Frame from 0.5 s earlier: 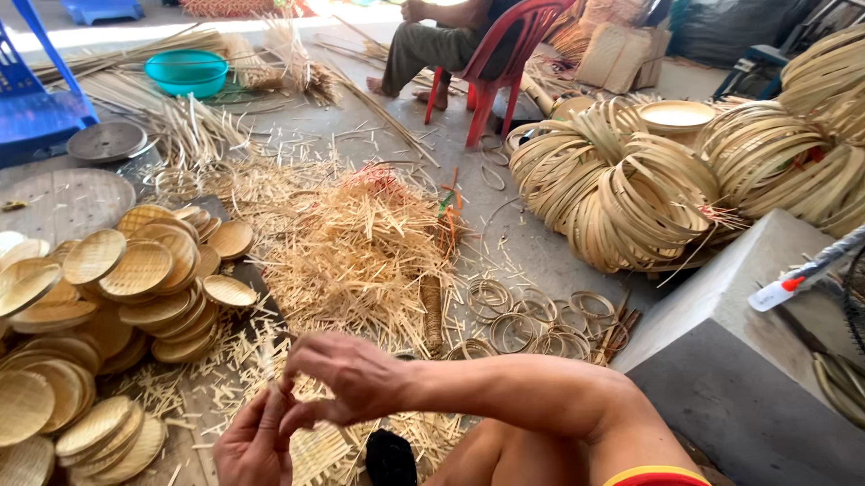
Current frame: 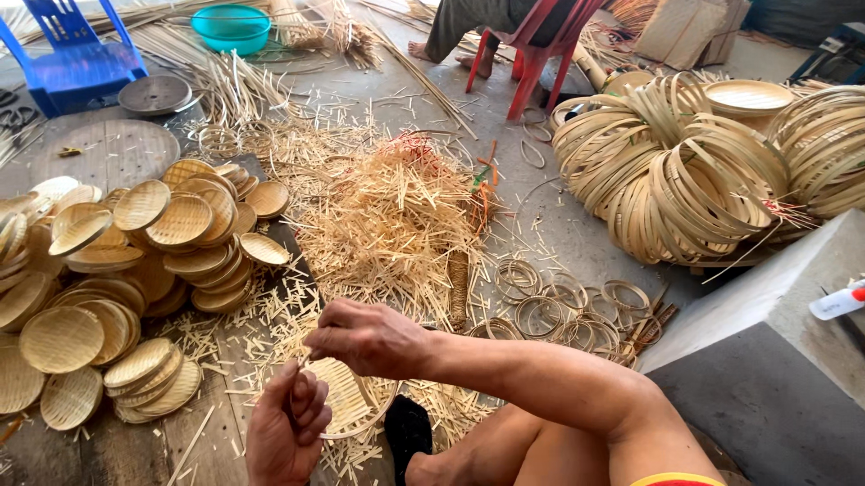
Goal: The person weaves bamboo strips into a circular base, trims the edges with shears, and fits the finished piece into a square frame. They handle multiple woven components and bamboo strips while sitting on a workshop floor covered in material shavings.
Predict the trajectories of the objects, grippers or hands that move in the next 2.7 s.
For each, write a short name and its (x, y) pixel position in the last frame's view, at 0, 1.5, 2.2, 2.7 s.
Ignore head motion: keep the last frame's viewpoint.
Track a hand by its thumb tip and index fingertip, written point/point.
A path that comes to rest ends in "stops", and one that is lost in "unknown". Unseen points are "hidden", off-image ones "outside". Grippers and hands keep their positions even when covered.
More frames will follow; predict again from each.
thin bamboo hoop: (347, 386) (308, 398) (318, 405) (326, 414)
left hand: (288, 361)/(296, 391) (272, 366)/(273, 385) (288, 412)/(285, 413) (298, 427)/(290, 429)
right hand: (317, 356)/(308, 345) (309, 344)/(334, 359) (342, 378)/(347, 373) (352, 392)/(353, 388)

